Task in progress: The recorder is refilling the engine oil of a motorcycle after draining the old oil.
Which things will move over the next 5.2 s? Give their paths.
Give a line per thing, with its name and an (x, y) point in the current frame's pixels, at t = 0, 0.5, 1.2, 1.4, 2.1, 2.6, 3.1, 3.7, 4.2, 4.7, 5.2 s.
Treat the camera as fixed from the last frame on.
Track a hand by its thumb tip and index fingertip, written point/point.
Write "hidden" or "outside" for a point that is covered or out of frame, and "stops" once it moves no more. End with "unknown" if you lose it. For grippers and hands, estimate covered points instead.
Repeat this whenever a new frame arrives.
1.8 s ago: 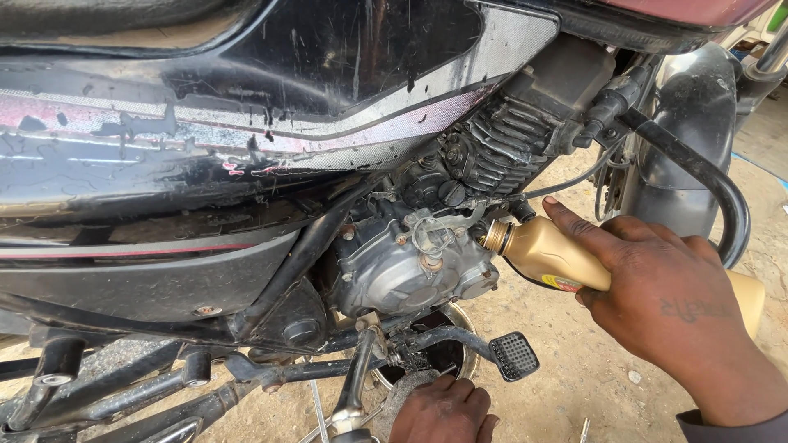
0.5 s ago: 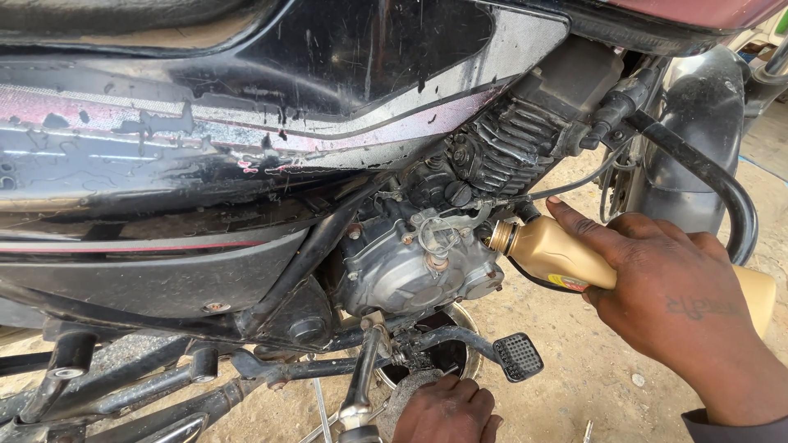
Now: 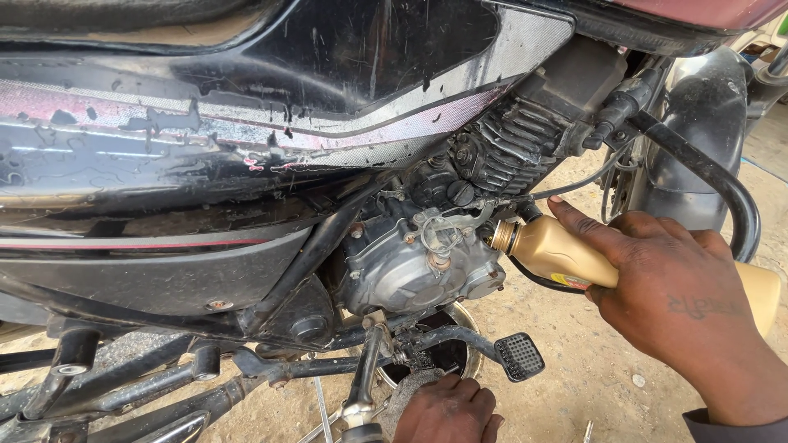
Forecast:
gold engine oil bottle: (606, 261) (604, 261) (607, 257) (605, 257) (607, 252) (612, 250) (610, 248) (611, 241) (610, 238) (612, 231) (610, 232)
right hand: (591, 301)/(565, 211) (589, 302)/(561, 211) (596, 296)/(557, 208) (598, 297)/(558, 210) (607, 281)/(554, 208) (609, 277)/(554, 208) (612, 276)/(553, 211) (616, 265)/(553, 209) (620, 258)/(553, 201) stops

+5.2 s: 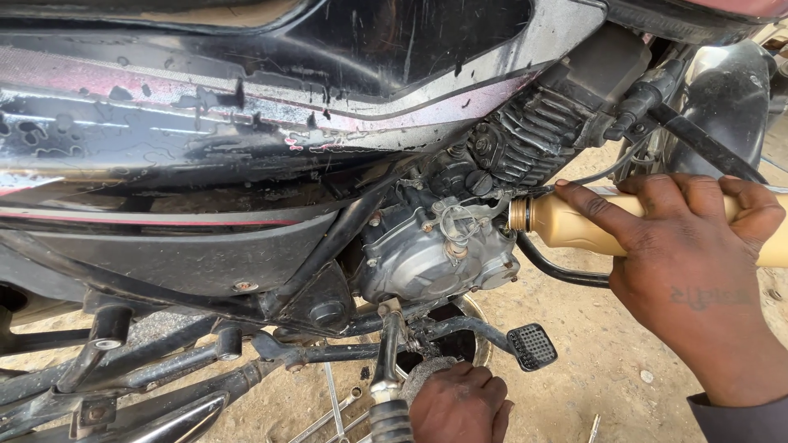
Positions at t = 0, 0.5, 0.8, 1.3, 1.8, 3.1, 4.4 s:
gold engine oil bottle: (633, 225) (657, 225) (670, 217) (649, 222) (645, 222) stops
right hand: (639, 246)/(570, 190) (645, 236)/(573, 192) (643, 230)/(573, 188) (636, 234)/(570, 189) (634, 242)/(576, 182) (635, 237)/(570, 182) (628, 238)/(565, 183)

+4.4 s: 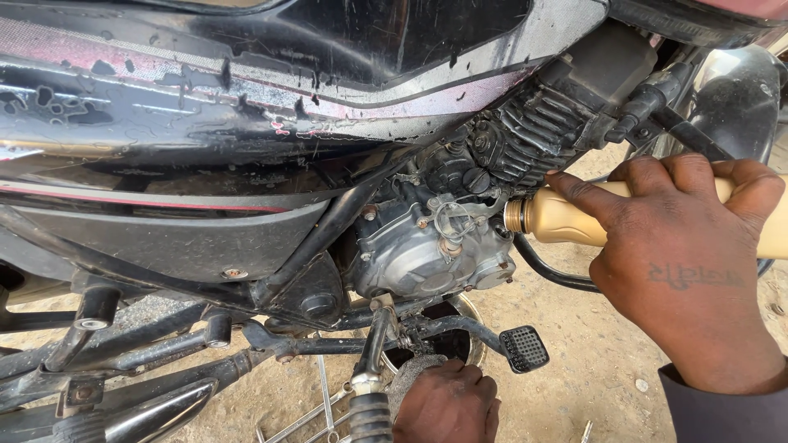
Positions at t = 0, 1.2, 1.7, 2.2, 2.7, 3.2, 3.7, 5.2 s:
gold engine oil bottle: (646, 215) (653, 219) (657, 219) (659, 221) (660, 222) (661, 223) (662, 222) (657, 246)
right hand: (628, 237)/(566, 180) (634, 235)/(568, 182) (629, 238)/(568, 184) (631, 239)/(572, 185) (630, 239)/(572, 184) (627, 245)/(572, 183) (629, 246)/(569, 184) (628, 258)/(573, 187)

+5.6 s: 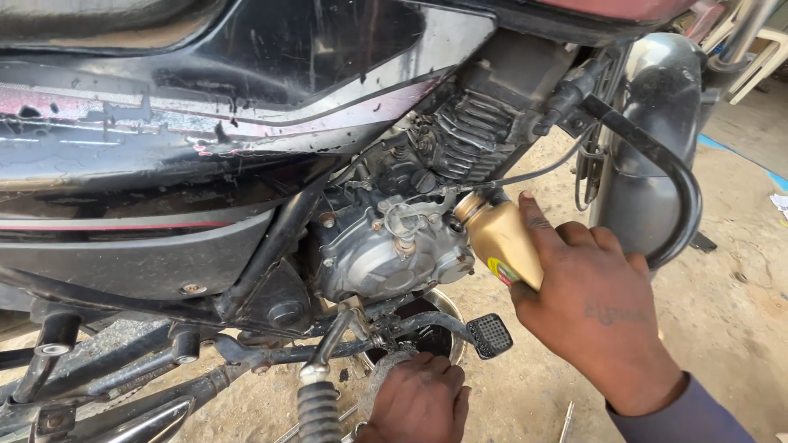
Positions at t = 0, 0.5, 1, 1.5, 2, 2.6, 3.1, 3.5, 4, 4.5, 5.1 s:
gold engine oil bottle: (536, 256) (529, 250) (611, 263) (636, 286) (641, 291) (605, 294) (554, 331) (528, 402) (493, 421) (481, 434) outside
black bottle cap with white top: hidden hidden hidden outside outside (408, 378) (387, 370) (385, 380) (411, 381) (430, 423) (427, 433)
left hand: (464, 396)/(449, 393) (473, 381)/(460, 378) outside outside outside (436, 402)/(412, 366) (396, 357)/(430, 376) (405, 372)/(421, 385) (448, 431)/(420, 339) outside/(431, 375) outside/(445, 407)
right hand: (524, 292)/(525, 200) (516, 276)/(534, 192) (608, 271)/(656, 208) (633, 271)/(613, 271) (637, 295)/(628, 270) (611, 318)/(673, 255) (581, 387)/(626, 313) outside/(560, 389) outside/(522, 386) outside/(510, 399) outside/(511, 413)

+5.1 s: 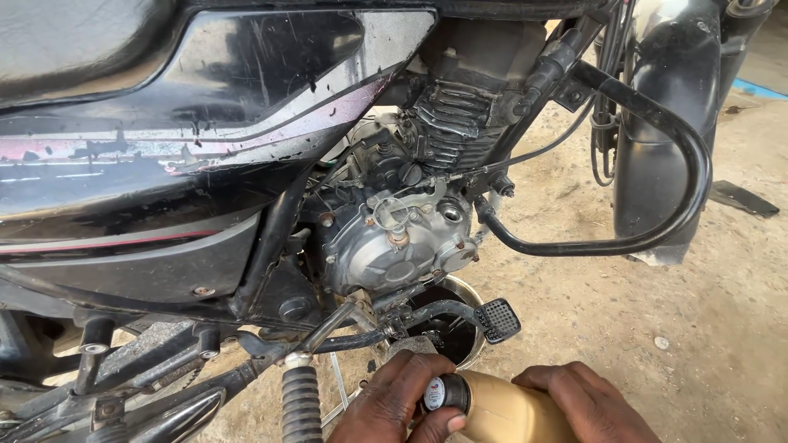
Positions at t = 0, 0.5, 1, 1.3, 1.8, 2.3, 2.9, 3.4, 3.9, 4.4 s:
gold engine oil bottle: (511, 412) (496, 414) (481, 410) (492, 405) (489, 408) (515, 399) (743, 308) outside outside hidden
black bottle cap with white top: (445, 394) (429, 392) (418, 391) (431, 386) (425, 389) (441, 377) (729, 206) (673, 424) outside hidden
grey rag: (412, 349) (412, 349) (412, 349) (412, 349) (412, 349) (412, 349) (412, 349) (412, 349) (412, 349) outside
left hand: (463, 405)/(450, 364) (453, 383)/(431, 379) (441, 385)/(421, 374) (451, 382)/(430, 359) (448, 384)/(419, 376) (471, 391)/(442, 370) (449, 382)/(426, 353) (339, 332)/(340, 312) (415, 374)/(375, 373) (471, 391)/(468, 409)
right hand: (524, 424)/(528, 375) (516, 425)/(518, 378) (514, 428)/(508, 381) (524, 426)/(514, 381) (523, 424)/(513, 374) (518, 442)/(508, 360) (724, 342)/(737, 292) outside outside (740, 388)/(689, 344)

